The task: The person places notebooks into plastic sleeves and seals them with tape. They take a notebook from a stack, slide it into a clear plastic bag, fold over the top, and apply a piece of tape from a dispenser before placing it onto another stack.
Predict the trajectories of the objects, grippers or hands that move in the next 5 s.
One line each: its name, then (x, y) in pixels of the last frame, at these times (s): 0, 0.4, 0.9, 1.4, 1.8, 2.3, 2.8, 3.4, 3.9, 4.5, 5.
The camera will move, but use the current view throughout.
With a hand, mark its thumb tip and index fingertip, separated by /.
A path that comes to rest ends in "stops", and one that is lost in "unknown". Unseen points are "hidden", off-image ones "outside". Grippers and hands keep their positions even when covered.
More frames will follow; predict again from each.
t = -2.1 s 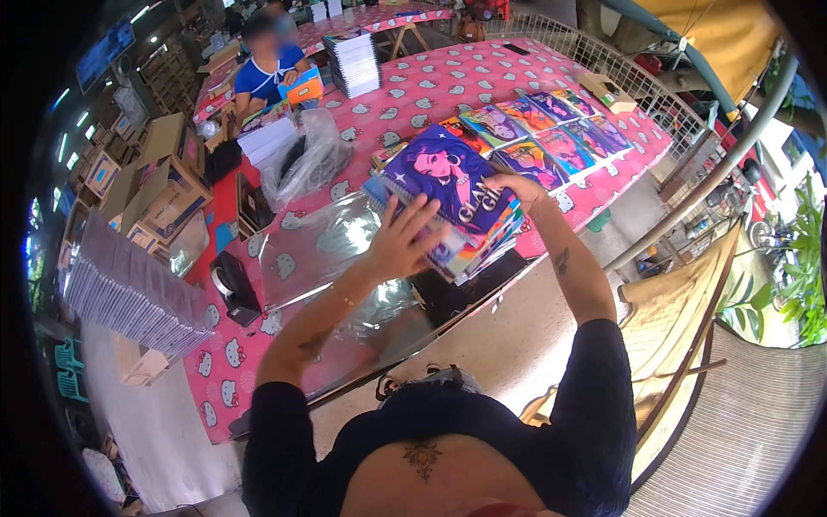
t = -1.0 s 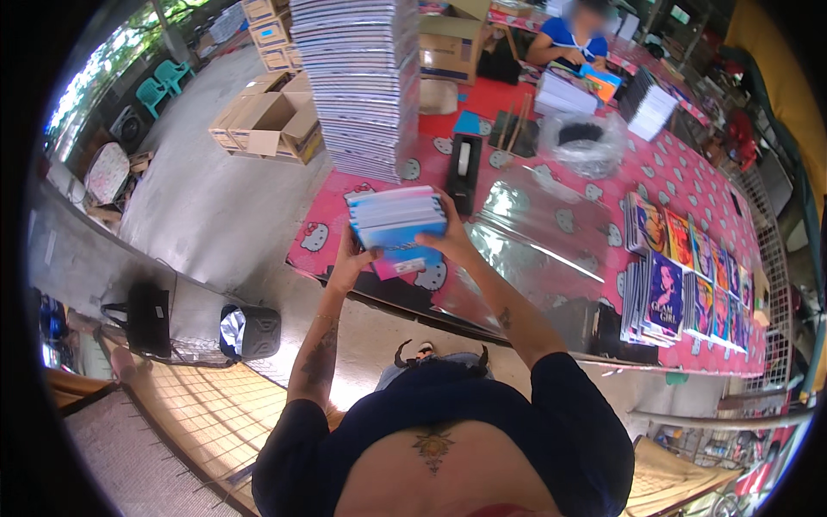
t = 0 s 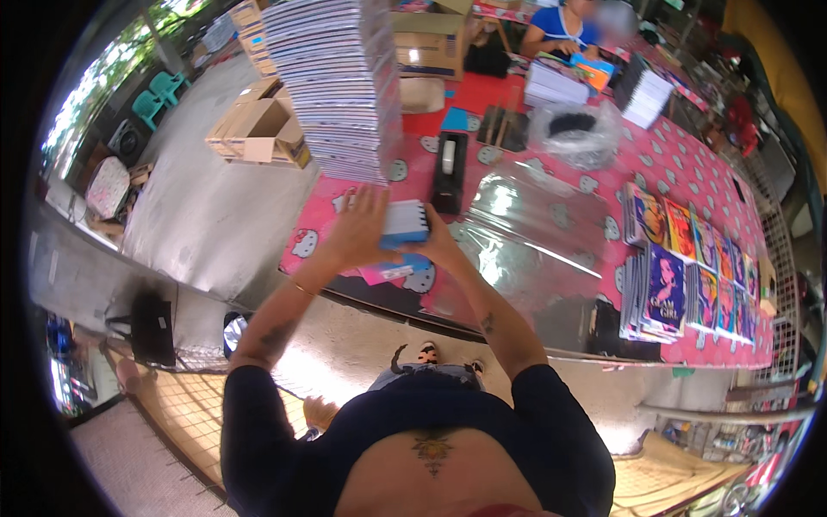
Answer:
bundle of spiral notebooks: (394, 235) (454, 233) (539, 247) stops
clear plastic wrapping sheet: (536, 230) (536, 230) (536, 230) (536, 230) (530, 252) (526, 238) (541, 235) (537, 231) (531, 243) stops
left hand: (400, 250)/(386, 197) (428, 223)/(411, 207) (528, 232)/(496, 233) (498, 228)/(479, 228) (468, 308)/(468, 296) (461, 220)/(460, 220) (549, 191)/(546, 188) (550, 188)/(560, 185) (537, 234)/(545, 226) (540, 257)/(545, 244) (448, 197)/(439, 188)
right hand: (396, 251)/(407, 205) (490, 248)/(490, 224) (569, 253)/(563, 259) (576, 263)/(572, 268) (540, 320)/(542, 315) (565, 281)/(571, 262) (516, 288)/(527, 261) (519, 286)/(528, 260) (506, 277)/(520, 252) (536, 276)/(549, 253) (540, 285)/(549, 259)

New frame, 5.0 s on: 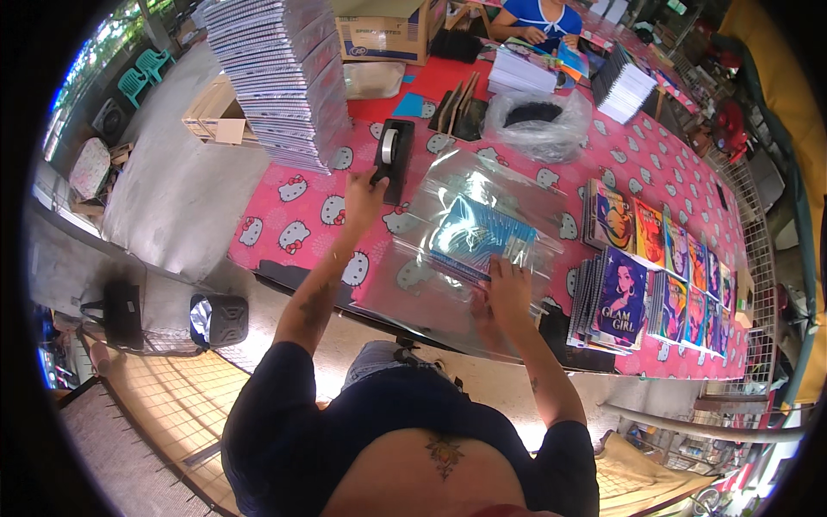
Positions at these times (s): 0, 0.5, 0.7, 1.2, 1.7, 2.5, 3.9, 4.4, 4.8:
clear plastic wrapping sheet: (483, 242) (485, 244) (487, 241) (485, 243) (484, 229) (479, 222) (482, 226) stops
left hand: (392, 187)/(384, 177) (370, 197)/(366, 203) (456, 233)/(449, 237) (476, 265)/(457, 255) (438, 216)/(443, 202) (380, 179)/(378, 177) (477, 164)/(482, 131) (476, 167)/(496, 144) (474, 164)/(482, 169)
right hand: (484, 286)/(495, 259) (483, 284)/(494, 261) (480, 285)/(492, 263) (482, 275)/(496, 253) (551, 181)/(528, 198) (461, 217)/(467, 179) (496, 244)/(494, 212) (520, 190)/(529, 165) (498, 217)/(506, 191)

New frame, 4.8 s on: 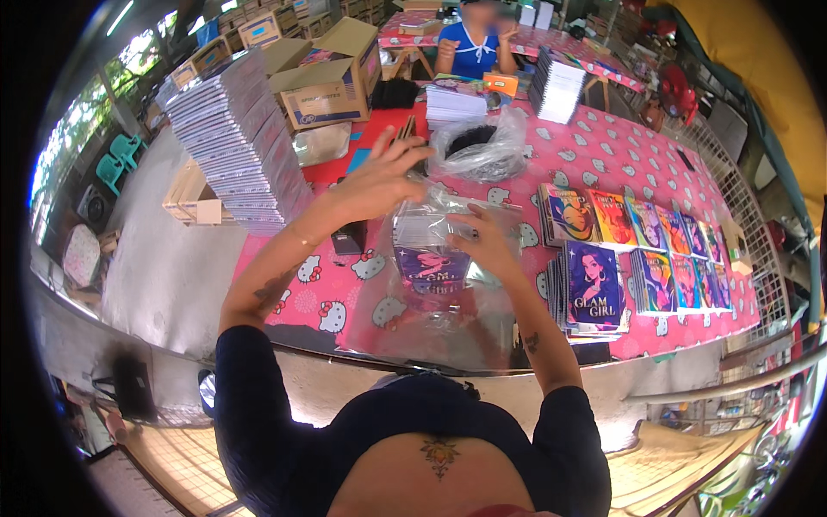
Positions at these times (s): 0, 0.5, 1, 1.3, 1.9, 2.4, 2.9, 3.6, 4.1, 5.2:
left hand: (408, 199)/(416, 202) (449, 220)/(460, 192) (438, 207)/(441, 194) (436, 221)/(440, 203) (418, 248)/(419, 226) (434, 206)/(437, 204) (345, 226)/(346, 229) (436, 220)/(425, 217) (450, 247)/(449, 202) (342, 230)/(345, 231)
right hand: (448, 242)/(451, 217) (440, 245)/(443, 213) (430, 201)/(428, 181) (446, 213)/(441, 202) (451, 244)/(451, 234) (450, 226)/(450, 214) (454, 224)/(454, 213) (452, 225)/(452, 210) (464, 218)/(479, 193) (419, 261)/(421, 239)

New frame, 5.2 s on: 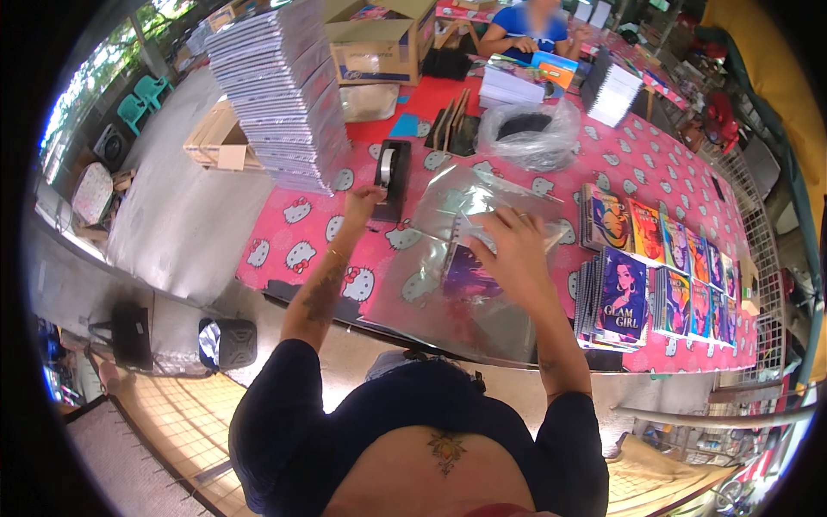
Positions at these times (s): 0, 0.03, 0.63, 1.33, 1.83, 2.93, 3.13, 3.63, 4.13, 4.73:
left hand: (379, 195)/(382, 196) (379, 195)/(383, 194) (465, 208)/(479, 194) (515, 227)/(520, 197) (475, 206)/(482, 192) (470, 214)/(471, 197) (369, 194)/(361, 192) (374, 189)/(374, 188) (370, 221)/(371, 224) (486, 216)/(479, 218)
right hand: (472, 245)/(478, 222) (470, 244)/(476, 223) (464, 245)/(475, 211) (501, 272)/(497, 240) (504, 203)/(513, 171) (513, 228)/(514, 214) (506, 222)/(507, 211) (513, 223)/(513, 211) (514, 223)/(512, 211) (507, 221)/(508, 206)

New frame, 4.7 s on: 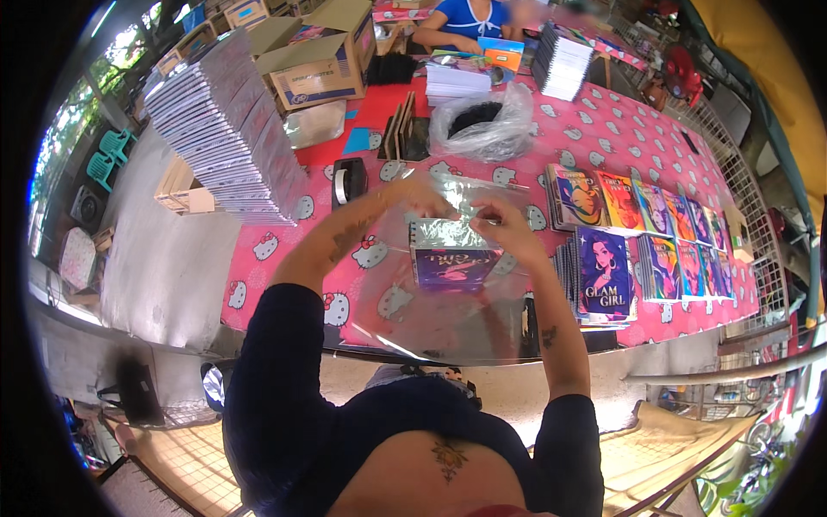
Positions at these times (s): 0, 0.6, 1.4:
bundle of spiral notebooks: (455, 252) (404, 158) (214, 36)
clear plastic wrapping sheet: (455, 248) (403, 154) (214, 36)
left hand: (456, 219)/(450, 221) (368, 183)/(344, 146) (178, 38)/(168, 35)
right hand: (474, 222)/(474, 206) (462, 166)/(465, 136) (607, 272)/(611, 262)

